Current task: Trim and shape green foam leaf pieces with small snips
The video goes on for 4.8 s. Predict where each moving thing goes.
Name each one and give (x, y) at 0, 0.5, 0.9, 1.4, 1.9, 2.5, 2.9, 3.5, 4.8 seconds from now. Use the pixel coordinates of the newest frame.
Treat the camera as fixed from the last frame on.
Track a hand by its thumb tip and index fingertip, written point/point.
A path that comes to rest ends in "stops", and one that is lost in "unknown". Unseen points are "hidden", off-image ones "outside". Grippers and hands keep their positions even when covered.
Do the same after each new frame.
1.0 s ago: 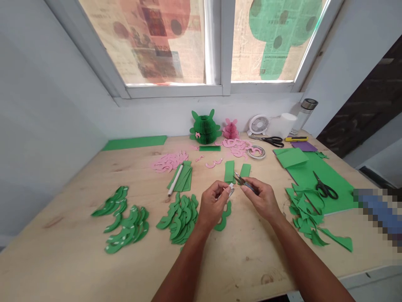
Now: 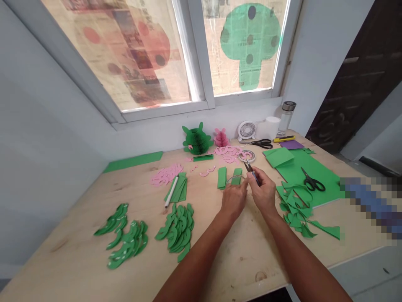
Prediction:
small metal snips: (252, 173) (242, 178) (228, 190) (222, 198) (221, 200) (221, 201) (221, 200) (222, 199) (234, 189)
left hand: (243, 189)/(248, 179) (232, 193)/(236, 188) (209, 192)/(210, 189) (210, 195)/(212, 193) (211, 196)/(211, 196) (211, 195)/(212, 196) (210, 196)/(212, 196) (209, 194)/(209, 195) (220, 204)/(219, 206)
right hand: (249, 175)/(249, 169) (239, 182)/(239, 174) (227, 195)/(226, 186) (222, 203)/(218, 193) (222, 205)/(218, 197) (221, 207)/(219, 199) (222, 206)/(219, 198) (223, 203)/(220, 194) (233, 194)/(234, 189)

